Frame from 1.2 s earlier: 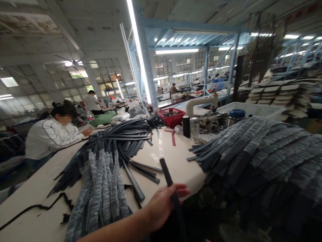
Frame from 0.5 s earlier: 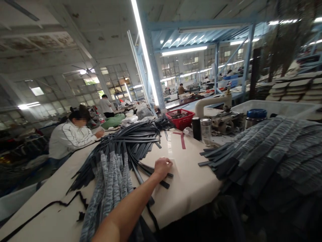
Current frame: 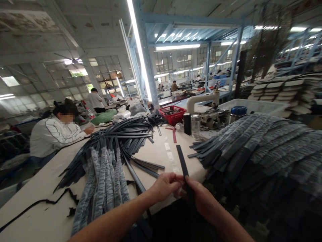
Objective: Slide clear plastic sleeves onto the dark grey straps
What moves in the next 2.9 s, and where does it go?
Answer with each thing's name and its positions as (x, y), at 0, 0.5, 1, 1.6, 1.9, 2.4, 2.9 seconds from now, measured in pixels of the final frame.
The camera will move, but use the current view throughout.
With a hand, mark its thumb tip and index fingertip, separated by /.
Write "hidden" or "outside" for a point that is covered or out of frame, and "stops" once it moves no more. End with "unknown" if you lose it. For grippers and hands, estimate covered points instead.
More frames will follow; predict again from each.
dark grey strap: (189, 190) (186, 171) (180, 176) (180, 173) (190, 179) (194, 220) (194, 214)
clear plastic sleeve: (171, 158) (169, 163) (162, 172) (164, 172) (164, 167) (172, 166) (179, 168)
left hand: (184, 184)/(183, 186) (172, 187)/(174, 191) (165, 180)/(171, 191) (169, 192)/(169, 191) (167, 179)/(165, 183) (172, 171)/(171, 175) (183, 186)/(182, 189)
right hand: (185, 176)/(175, 179) (174, 149)/(171, 152) (164, 154)/(161, 157) (166, 153)/(163, 156) (181, 159)/(177, 162) (200, 233)/outside (192, 212)/(192, 234)

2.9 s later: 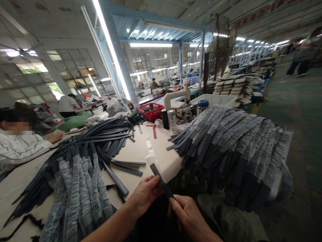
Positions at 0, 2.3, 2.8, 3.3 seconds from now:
dark grey strap: (170, 198) (182, 212) (165, 200) (220, 214)
clear plastic sleeve: (152, 160) (165, 180) (163, 194) (222, 219)
right hand: (168, 196)/(169, 216) (189, 222)/(191, 223) unknown

